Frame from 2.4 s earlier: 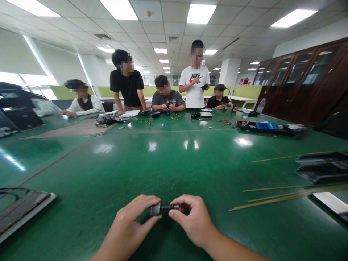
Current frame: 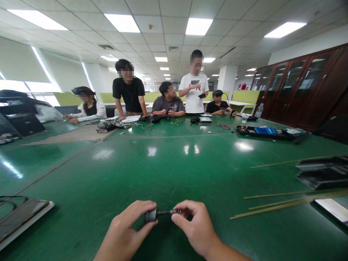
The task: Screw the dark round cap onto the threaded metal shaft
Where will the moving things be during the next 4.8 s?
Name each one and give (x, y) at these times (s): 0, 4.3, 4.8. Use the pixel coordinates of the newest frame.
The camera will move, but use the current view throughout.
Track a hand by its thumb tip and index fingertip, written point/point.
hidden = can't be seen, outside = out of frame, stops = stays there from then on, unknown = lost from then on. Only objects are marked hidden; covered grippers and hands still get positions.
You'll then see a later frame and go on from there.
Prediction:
threaded metal shaft with round cap: hidden (114, 197) (162, 213)
left hand: (152, 222)/(155, 207) (119, 207)/(116, 190) (158, 222)/(160, 204)
right hand: (174, 216)/(172, 215) (166, 236)/(165, 226) (168, 229)/(168, 207)

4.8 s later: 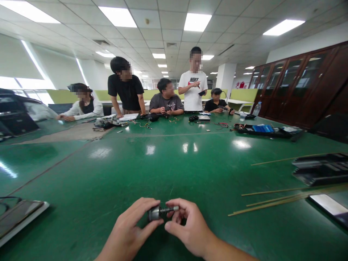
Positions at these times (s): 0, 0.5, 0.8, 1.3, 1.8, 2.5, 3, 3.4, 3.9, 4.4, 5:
threaded metal shaft with round cap: (160, 212) (162, 219) (163, 218) (162, 220) (162, 220) (161, 220) (160, 219) (159, 218) (158, 218) (157, 217) (155, 216)
small ribbed metal sleeve: (166, 210) (170, 216) (170, 216) (169, 217) (169, 218) (169, 218) (169, 217) (169, 216) (171, 215) (172, 214) (173, 212)
left hand: (156, 221)/(158, 203) (159, 225)/(162, 210) (158, 225)/(162, 210) (159, 226)/(162, 210) (159, 225)/(161, 211) (158, 224)/(160, 211) (157, 225)/(159, 211) (156, 224)/(157, 210) (155, 224)/(157, 210) (155, 223)/(156, 209) (152, 222)/(154, 208)
right hand: (167, 228)/(166, 206) (167, 223)/(165, 216) (167, 224)/(165, 218) (166, 225)/(165, 219) (167, 225)/(165, 219) (166, 224)/(165, 220) (168, 224)/(166, 219) (168, 223)/(166, 218) (169, 221)/(167, 216) (170, 220)/(168, 215) (170, 218)/(169, 215)

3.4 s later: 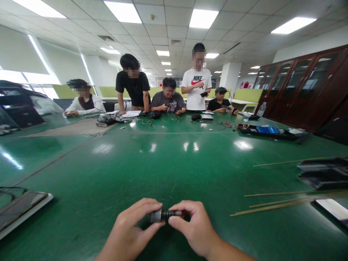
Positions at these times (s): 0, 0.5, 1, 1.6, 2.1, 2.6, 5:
threaded metal shaft with round cap: (162, 215) (161, 215) (160, 214) (158, 212) (156, 211) (155, 211) hidden
small ribbed metal sleeve: (172, 213) (174, 213) (175, 211) (176, 210) (176, 210) (177, 210) (167, 236)
right hand: (171, 220)/(169, 216) (172, 218)/(170, 213) (173, 217)/(171, 213) (173, 216)/(171, 212) (173, 215)/(172, 210) (174, 214)/(172, 211) (167, 245)/(164, 241)

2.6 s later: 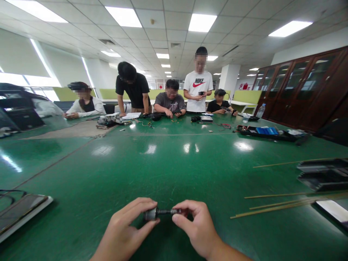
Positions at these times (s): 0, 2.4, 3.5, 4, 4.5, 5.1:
small ribbed metal sleeve: (177, 212) (167, 238) hidden hidden hidden hidden
right hand: (174, 216)/(172, 213) (168, 248)/(164, 244) (167, 257)/(161, 249) (165, 260)/(160, 250) (166, 246)/(163, 230) (167, 235)/(165, 211)

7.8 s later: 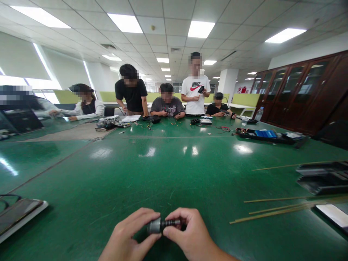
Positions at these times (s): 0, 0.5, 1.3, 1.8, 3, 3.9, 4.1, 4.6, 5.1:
threaded metal shaft with round cap: (160, 225) (159, 225) (159, 225) (158, 223) (157, 222) (156, 220) stops
left hand: (157, 231)/(160, 217) (156, 230)/(159, 216) (155, 230)/(159, 216) (155, 230)/(158, 215) (153, 229)/(156, 214) (152, 227)/(155, 213) stops
right hand: (166, 231)/(165, 224) (166, 228)/(165, 223) (166, 229)/(165, 223) (166, 227)/(165, 222) (167, 225)/(166, 222) (170, 224)/(168, 219) (170, 224)/(168, 219) (170, 222)/(169, 219) (171, 221)/(171, 219)

